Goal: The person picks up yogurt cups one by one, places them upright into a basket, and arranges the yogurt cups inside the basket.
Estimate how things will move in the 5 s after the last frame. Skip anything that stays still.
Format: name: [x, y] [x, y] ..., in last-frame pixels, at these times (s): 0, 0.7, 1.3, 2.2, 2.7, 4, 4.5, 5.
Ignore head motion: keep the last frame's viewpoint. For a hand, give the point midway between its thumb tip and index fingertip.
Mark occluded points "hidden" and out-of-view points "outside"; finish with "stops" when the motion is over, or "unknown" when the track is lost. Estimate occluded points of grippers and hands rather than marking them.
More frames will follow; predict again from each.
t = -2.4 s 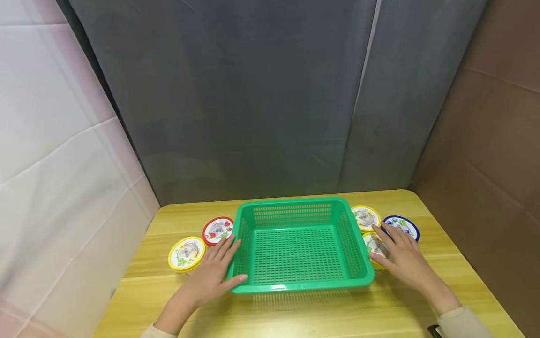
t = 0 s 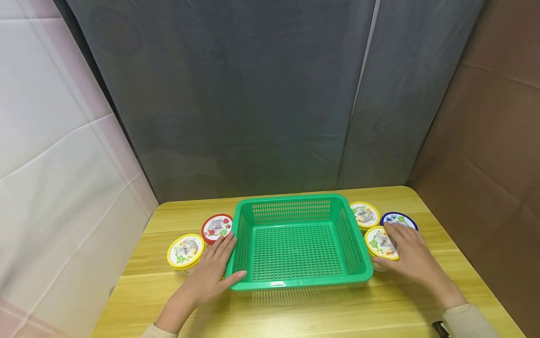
yellow-lidded yogurt cup: [383, 245] [385, 232] [383, 219] [334, 218] [306, 226] [268, 252] [263, 256] [261, 259]
right hand: [365, 241] [369, 226] [366, 215] [318, 216] [289, 223] [252, 248] [247, 253] [245, 255]

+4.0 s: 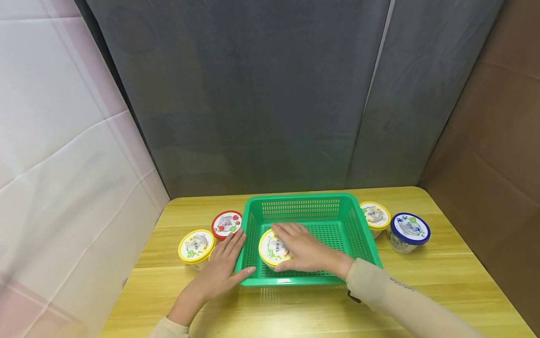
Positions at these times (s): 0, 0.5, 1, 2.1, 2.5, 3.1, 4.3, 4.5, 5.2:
yellow-lidded yogurt cup: [277, 250] [272, 253] [270, 256] stops
right hand: [261, 245] [256, 250] [254, 252] [251, 254] [251, 254] [251, 253] [280, 233] [289, 228] [325, 211]

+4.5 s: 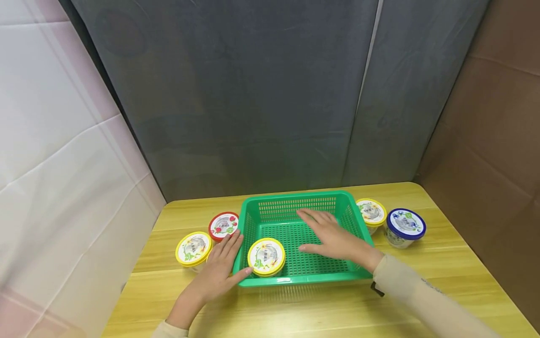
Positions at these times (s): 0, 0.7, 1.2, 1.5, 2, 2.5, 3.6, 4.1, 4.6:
right hand: [286, 228] [321, 209] [342, 198] unknown

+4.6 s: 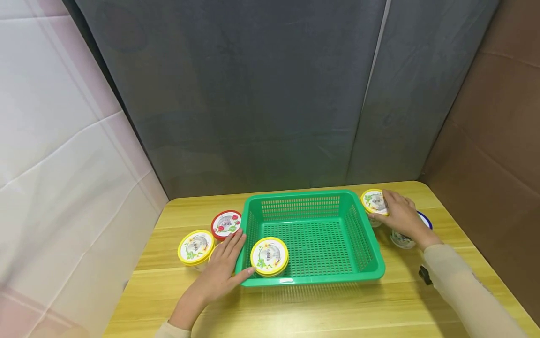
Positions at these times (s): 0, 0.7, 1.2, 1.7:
yellow-lidded yogurt cup: [376, 205] [381, 192] [377, 183] [361, 181]
right hand: [363, 202] [369, 189] [365, 181] [350, 180]

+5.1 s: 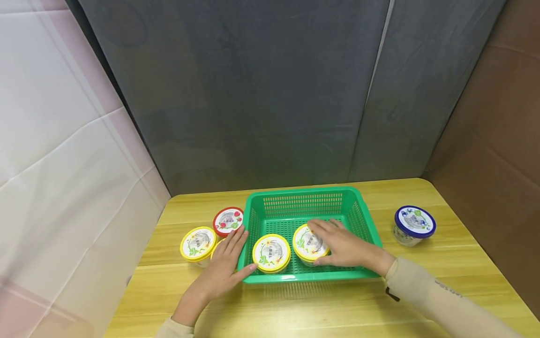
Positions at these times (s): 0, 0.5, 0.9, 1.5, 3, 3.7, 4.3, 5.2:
right hand: [298, 241] [297, 245] [298, 247] [297, 248] [326, 213] [367, 196] [391, 206] [396, 216]

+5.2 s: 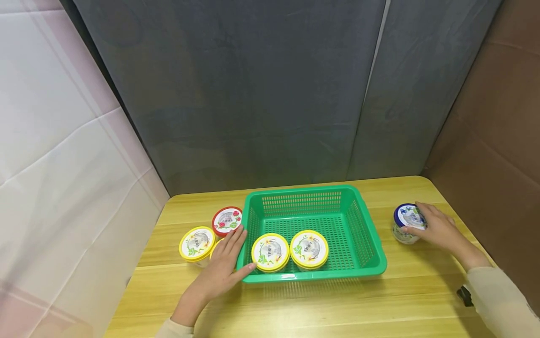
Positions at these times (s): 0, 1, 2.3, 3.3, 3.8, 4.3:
blue-lidded yogurt cup: [410, 222] [410, 216] [386, 190] [353, 201] [350, 215] [348, 226]
right hand: [395, 214] [395, 210] [372, 184] [339, 197] [335, 210] [332, 222]

